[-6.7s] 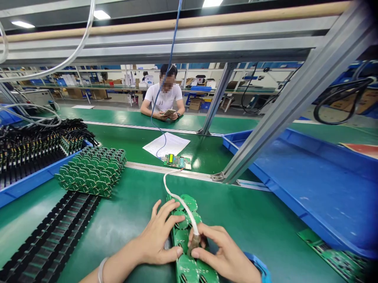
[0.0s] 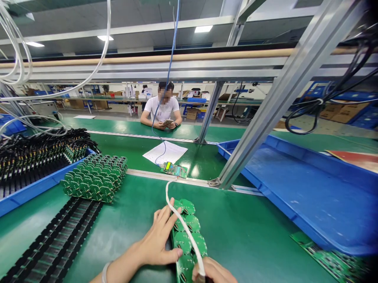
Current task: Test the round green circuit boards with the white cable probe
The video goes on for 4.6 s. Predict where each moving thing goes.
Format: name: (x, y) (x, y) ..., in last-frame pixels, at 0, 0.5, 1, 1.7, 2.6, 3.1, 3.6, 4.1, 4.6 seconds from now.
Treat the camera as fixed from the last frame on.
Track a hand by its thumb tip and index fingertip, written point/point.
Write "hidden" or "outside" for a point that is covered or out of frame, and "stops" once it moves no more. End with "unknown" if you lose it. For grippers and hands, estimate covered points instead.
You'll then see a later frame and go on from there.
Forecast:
test probe with white cable: hidden hidden (197, 249) (196, 192) (193, 193) stops

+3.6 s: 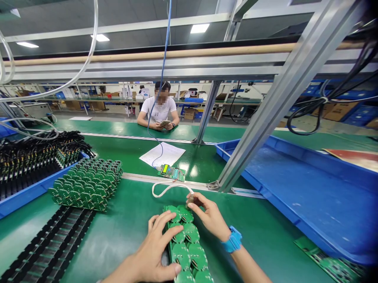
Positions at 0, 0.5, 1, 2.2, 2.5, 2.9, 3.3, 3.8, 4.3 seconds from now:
test probe with white cable: (191, 198) (191, 198) (191, 199) (199, 210) (201, 211) (199, 213) stops
right hand: (189, 202)/(187, 200) (189, 202)/(187, 200) (189, 203)/(187, 201) (196, 214)/(195, 213) (197, 214)/(196, 213) (196, 217)/(194, 215) stops

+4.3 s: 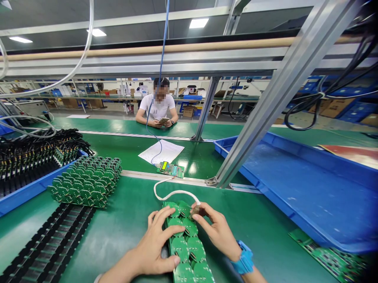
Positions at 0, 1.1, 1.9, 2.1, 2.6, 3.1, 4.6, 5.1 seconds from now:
test probe with white cable: (196, 209) (196, 209) (196, 209) (198, 209) (202, 224) stops
right hand: (193, 214)/(191, 211) (193, 213)/(191, 212) (193, 214)/(191, 211) (195, 213)/(193, 209) (196, 230)/(198, 229) (195, 230)/(199, 234) stops

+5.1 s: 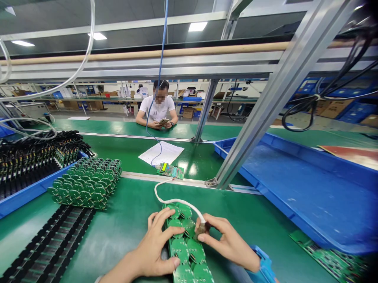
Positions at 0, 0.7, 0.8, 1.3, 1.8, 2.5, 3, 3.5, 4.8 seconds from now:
test probe with white cable: (201, 228) (202, 228) (202, 229) (206, 230) (212, 251) (212, 258) stops
right hand: (195, 233)/(199, 235) (194, 233)/(200, 235) (194, 234)/(200, 235) (200, 233)/(200, 233) (205, 256)/(206, 258) (206, 259)/(207, 262) stops

